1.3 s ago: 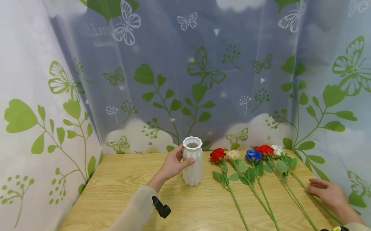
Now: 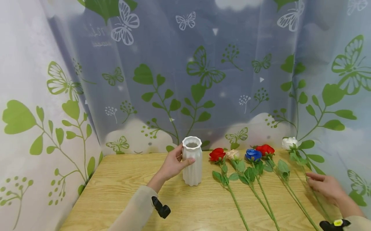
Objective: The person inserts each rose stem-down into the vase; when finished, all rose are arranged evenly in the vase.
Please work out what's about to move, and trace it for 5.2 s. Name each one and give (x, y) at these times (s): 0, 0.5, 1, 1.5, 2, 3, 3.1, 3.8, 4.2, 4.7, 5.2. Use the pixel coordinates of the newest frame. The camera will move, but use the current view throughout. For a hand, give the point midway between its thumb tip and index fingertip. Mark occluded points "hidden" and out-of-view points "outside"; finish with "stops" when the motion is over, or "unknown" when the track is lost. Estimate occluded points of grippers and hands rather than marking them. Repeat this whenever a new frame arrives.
white rose: (289, 143) (290, 127) (273, 116) (266, 107) (282, 104) (262, 94) (260, 92) (250, 83) (244, 91) (233, 98) (227, 101)
right hand: (299, 174) (291, 160) (270, 150) (254, 141) (246, 130) (221, 123) (219, 123) (215, 121) (211, 126) (203, 131) (200, 135)

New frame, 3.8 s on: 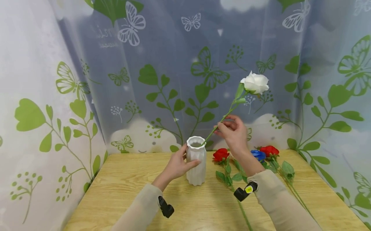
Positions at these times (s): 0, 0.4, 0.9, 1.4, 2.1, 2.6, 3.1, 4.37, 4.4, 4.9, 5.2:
white rose: (255, 83) (248, 91) (237, 98) (232, 101) (216, 114) stops
right hand: (219, 121) (215, 126) (207, 131) (204, 135) (204, 137) (210, 137) (241, 136) (288, 165) (288, 166) (289, 176) (288, 178)

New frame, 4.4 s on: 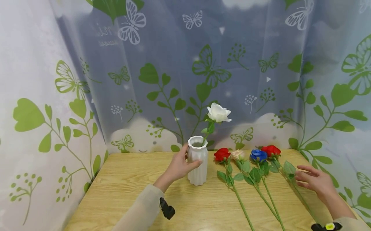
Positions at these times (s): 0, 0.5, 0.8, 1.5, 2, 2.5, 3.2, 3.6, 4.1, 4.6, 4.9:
red rose: (271, 151) (271, 151) (272, 151) (274, 152) (275, 145) (281, 130) (268, 118) (284, 110) (292, 109) (296, 109) (297, 101)
right hand: (290, 166) (291, 176) (290, 178) (289, 180) (287, 168) (285, 159) (269, 153) (262, 147) (257, 135) (252, 126) (248, 121)

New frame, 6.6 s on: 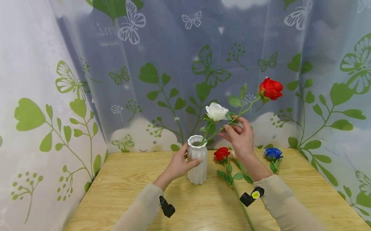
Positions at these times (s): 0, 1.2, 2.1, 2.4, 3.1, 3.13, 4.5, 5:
red rose: (271, 89) (238, 95) (232, 94) (224, 99) (211, 106) (210, 106) (213, 107) (213, 107)
right hand: (226, 121) (209, 128) (210, 127) (207, 132) (201, 135) (201, 134) (209, 130) (241, 131)

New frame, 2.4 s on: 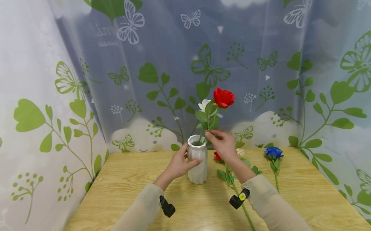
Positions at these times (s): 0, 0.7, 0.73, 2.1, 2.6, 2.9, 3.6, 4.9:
red rose: (224, 98) (211, 105) (210, 105) (213, 106) stops
right hand: (207, 131) (201, 135) (201, 134) (209, 130) (241, 130) (256, 136) (271, 155) (271, 176)

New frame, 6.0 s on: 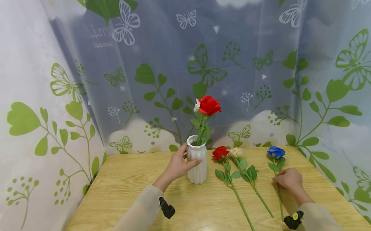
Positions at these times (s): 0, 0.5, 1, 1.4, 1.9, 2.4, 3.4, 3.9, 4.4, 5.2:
blue rose: (276, 153) (279, 154) (271, 150) (273, 136) (274, 124) (276, 112) (284, 104) (254, 98) (234, 99) (234, 100)
right hand: (271, 176) (271, 178) (275, 169) (272, 162) (263, 149) (254, 136) (237, 119) (219, 124) (210, 127) (215, 120)

